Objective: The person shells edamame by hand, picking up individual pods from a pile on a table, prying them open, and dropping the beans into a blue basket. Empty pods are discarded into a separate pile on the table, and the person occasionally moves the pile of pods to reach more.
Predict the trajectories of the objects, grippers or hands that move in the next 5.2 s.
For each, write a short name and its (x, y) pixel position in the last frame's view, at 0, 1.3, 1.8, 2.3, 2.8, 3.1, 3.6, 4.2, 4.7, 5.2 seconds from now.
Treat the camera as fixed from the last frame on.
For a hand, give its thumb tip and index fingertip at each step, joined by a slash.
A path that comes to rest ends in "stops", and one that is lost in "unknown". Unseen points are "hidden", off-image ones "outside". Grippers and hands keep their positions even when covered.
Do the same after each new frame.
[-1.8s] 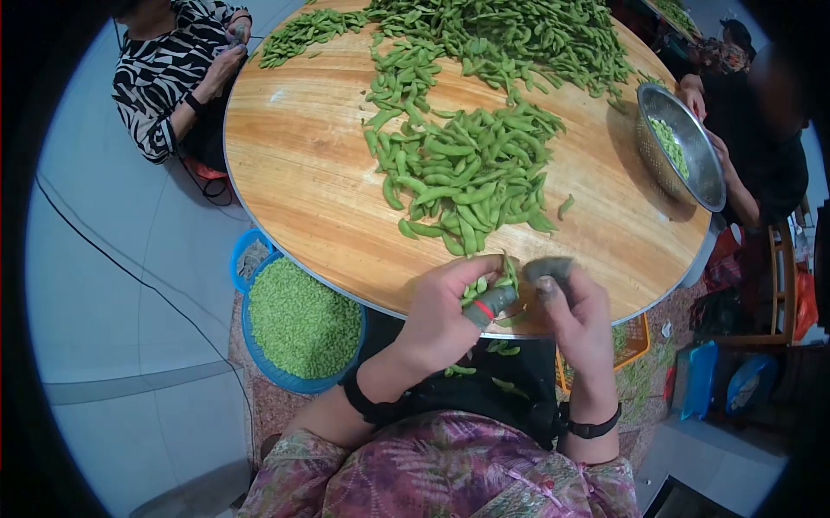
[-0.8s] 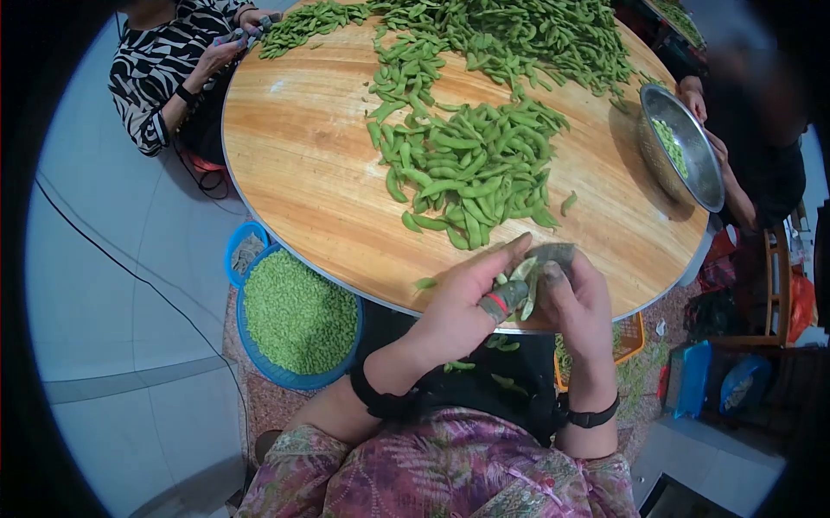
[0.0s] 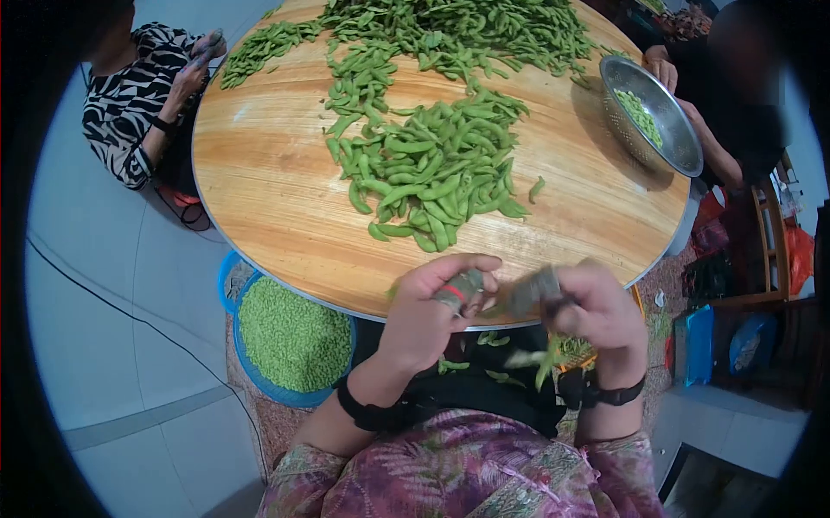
small black-handled knife: (555, 308) (518, 308) (527, 288) (522, 309) (514, 219) (530, 258) (531, 239) (462, 260) (508, 284) (544, 267)
green edamame pod: (536, 189) (483, 263) (492, 275) (492, 270) hidden hidden hidden hidden hidden hidden
green edamame pod: hidden hidden hidden hidden (486, 212) (491, 237) (498, 217) (421, 223) (466, 242) (505, 251)
handful of shelled beans: hidden (438, 272) (466, 276) (451, 277) (431, 274) (423, 269) (444, 279) (437, 263) (430, 248) hidden
left hand: (473, 291)/(495, 263) (470, 284)/(468, 253) (503, 294)/(503, 277) (482, 313)/(489, 266) (452, 273)/(461, 245) (437, 272)/(442, 250) (466, 297)/(481, 268) (411, 242)/(419, 217) (463, 263)/(463, 230) (511, 265)/(509, 250)
right hand: (544, 321)/(537, 314) (513, 280)/(501, 308) (510, 291)/(502, 304) (511, 279)/(499, 290) (509, 221)/(515, 208) (518, 259)/(525, 244) (519, 238)/(528, 228) (459, 232)/(451, 257) (502, 255)/(495, 282) (529, 266)/(518, 274)

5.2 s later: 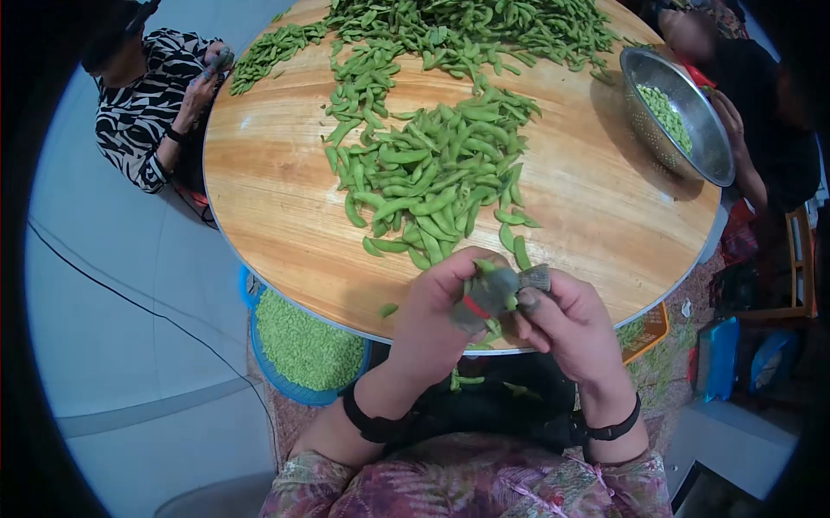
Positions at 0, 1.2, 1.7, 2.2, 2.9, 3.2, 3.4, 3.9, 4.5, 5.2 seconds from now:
small black-handled knife: (542, 298) (531, 281) (523, 269) (494, 313) (491, 342) (382, 371) (399, 357) (551, 268) (478, 360) (487, 358)
green edamame pod: (498, 278) (496, 268) (478, 277) (479, 339) hidden hidden hidden hidden hidden hidden
green edamame pod: (521, 253) (521, 253) (521, 253) (521, 253) (521, 253) (521, 253) (521, 253) (512, 244) (453, 369) (456, 319)
handful of shelled beans: hidden hidden (442, 285) (422, 305) (262, 341) (340, 344) (360, 340) hidden hidden hidden
left hand: (502, 296)/(501, 277) (484, 308)/(490, 233) (481, 294)/(469, 224) (468, 339)/(475, 306) (239, 314)/(251, 302) (336, 323)/(333, 302) (368, 333)/(362, 305) (299, 348)/(294, 333) (433, 395)/(447, 346) (456, 328)/(447, 315)
right hand: (525, 295)/(512, 304) (505, 281)/(510, 262) (500, 268)/(494, 270) (492, 294)/(481, 289) (463, 352)/(459, 333) (370, 378)/(393, 372) (388, 389)/(392, 383) (547, 264)/(546, 255) (470, 373)/(461, 372) (480, 332)/(475, 352)

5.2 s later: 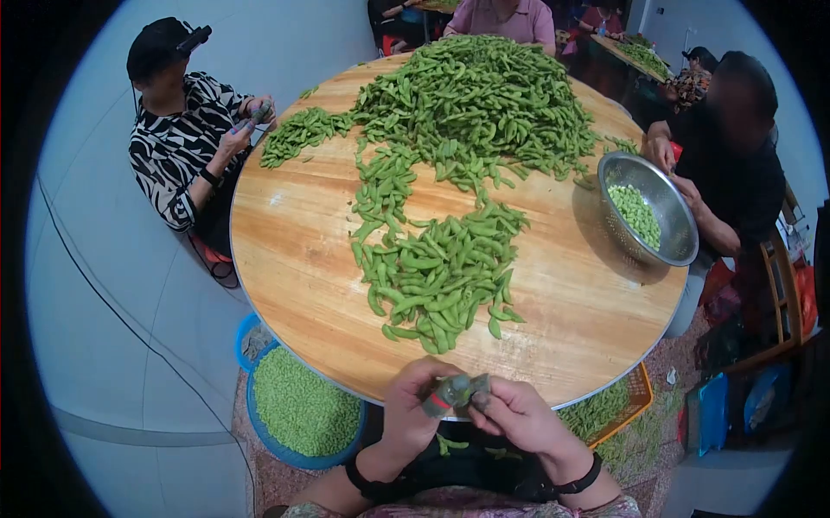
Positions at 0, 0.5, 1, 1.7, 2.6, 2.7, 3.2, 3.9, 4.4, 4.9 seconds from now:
small black-handled knife: (482, 414) (507, 395) (499, 391) (489, 385) (529, 354) (528, 363) (525, 375) (502, 417) (501, 390) (511, 355)
green edamame pod: (459, 386) (465, 378) (464, 362) (469, 405) hidden hidden hidden hidden hidden hidden
green edamame pod: hidden hidden (486, 329) (486, 329) (494, 346) (495, 361) (505, 367) (481, 396) (468, 376) hidden
handful of shelled beans: hidden hidden hidden hidden hidden hidden (467, 378) (453, 381) (443, 382) (452, 395)
left hand: (461, 391)/(454, 382) (474, 393)/(466, 375) (471, 372)/(476, 345) (471, 409)/(466, 395) (479, 373)/(495, 352) (481, 372)/(498, 351) (498, 380)/(498, 367) (475, 391)/(476, 385) (474, 390)/(471, 380) (436, 356)/(449, 341)
right hand: (478, 396)/(474, 411) (487, 393)/(478, 395) (481, 383)/(484, 390) (481, 391)/(477, 393) (507, 355)/(510, 352) (507, 363)/(508, 363) (519, 372)/(504, 371) (496, 395)/(482, 405) (488, 387)/(478, 393) (490, 354)/(497, 351)

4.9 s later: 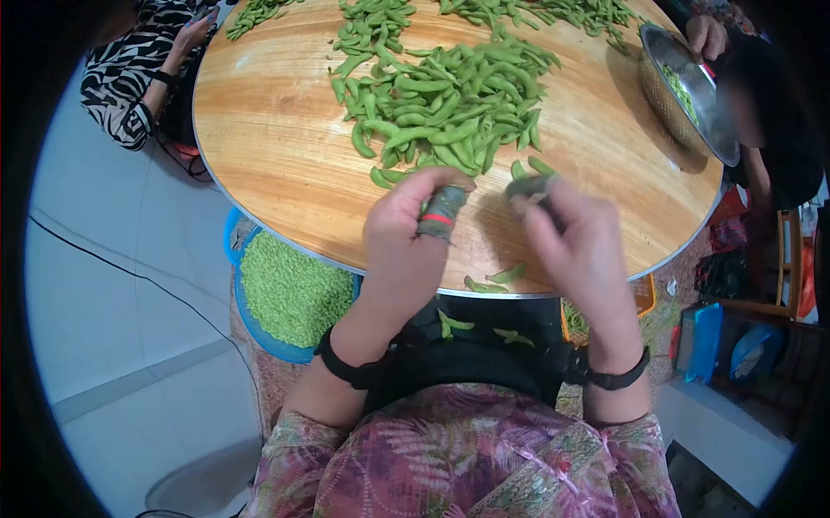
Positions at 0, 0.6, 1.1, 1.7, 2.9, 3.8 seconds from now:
small black-handled knife: (551, 214) (581, 230) (540, 293) (534, 293) (578, 160) (557, 315)
green edamame pod: (541, 166) (540, 235) (502, 218) (499, 230) hidden hidden
green edamame pod: hidden hidden hidden hidden (553, 153) (526, 294)
handful of shelled beans: (468, 267) (484, 290) (475, 271) (462, 245) (455, 259) hidden
left hand: (443, 211)/(463, 189) (519, 306)/(534, 268) (502, 268)/(497, 229) (490, 255)/(492, 235) (497, 270)/(508, 233) (512, 280)/(515, 271)
right hand: (523, 209)/(531, 207) (552, 228)/(548, 232) (545, 254)/(517, 265) (533, 263)/(516, 281) (563, 165)/(569, 165) (544, 283)/(524, 283)

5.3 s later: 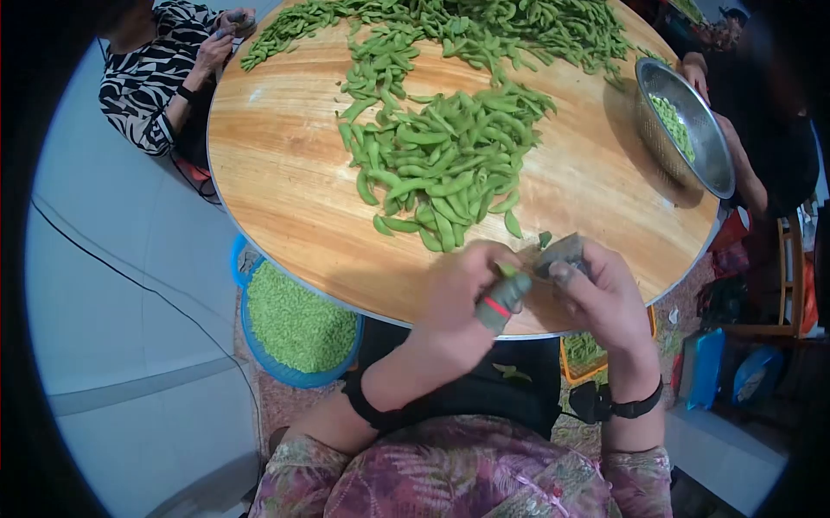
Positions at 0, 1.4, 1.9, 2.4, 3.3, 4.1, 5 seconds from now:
small black-handled knife: (577, 269) (536, 294) (533, 276) (536, 256) (535, 212) (527, 239) (532, 330)
green edamame pod: (507, 271) (491, 278) (491, 289) (518, 274) hidden hidden hidden
green edamame pod: hidden hidden hidden hidden hidden (492, 230) (502, 295)
handful of shelled beans: hidden (456, 290) (475, 298) (459, 286) (426, 263) hidden hidden
left hand: (513, 293)/(522, 263) (495, 305)/(500, 264) (502, 298)/(495, 256) (508, 303)/(526, 272) (437, 239)/(446, 217) (462, 295)/(467, 274) (494, 295)/(506, 282)
right hand: (548, 280)/(539, 281) (515, 290)/(507, 303) (508, 281)/(504, 278) (530, 260)/(521, 262) (524, 213)/(525, 195) (514, 243)/(527, 230) (526, 297)/(503, 301)

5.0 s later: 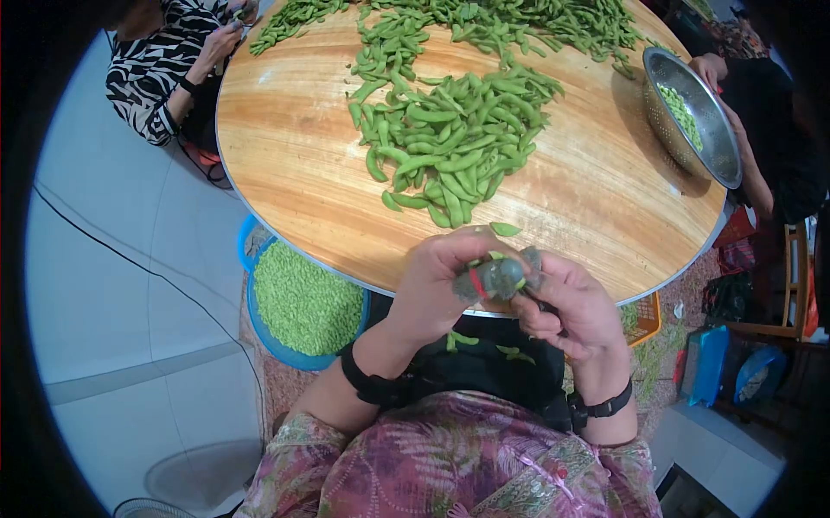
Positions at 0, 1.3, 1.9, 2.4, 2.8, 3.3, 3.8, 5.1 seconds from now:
small black-handled knife: (541, 306) (540, 266) (552, 240) (543, 300) (537, 281) (541, 272) (546, 276) (532, 238)
green edamame pod: (511, 269) (504, 297) hidden hidden hidden hidden hidden hidden
green edamame pod: hidden hidden (521, 220) (509, 245) (505, 269) (504, 250) (503, 258) (484, 306)
handful of shelled beans: hidden (474, 274) (471, 241) (460, 248) (470, 257) (460, 256) (452, 253) (440, 286)
left hand: (502, 269)/(515, 256) (488, 285)/(499, 265) (500, 252)/(502, 222) (498, 252)/(495, 234) (514, 286)/(514, 265) (496, 272)/(499, 249) (491, 268)/(495, 244) (472, 299)/(460, 269)
right hand: (535, 271)/(512, 275) (515, 267)/(513, 262) (529, 239)/(545, 235) (539, 264)/(526, 287) (523, 276)/(509, 288) (519, 273)/(508, 280) (519, 269)/(517, 273) (509, 235)/(518, 228)

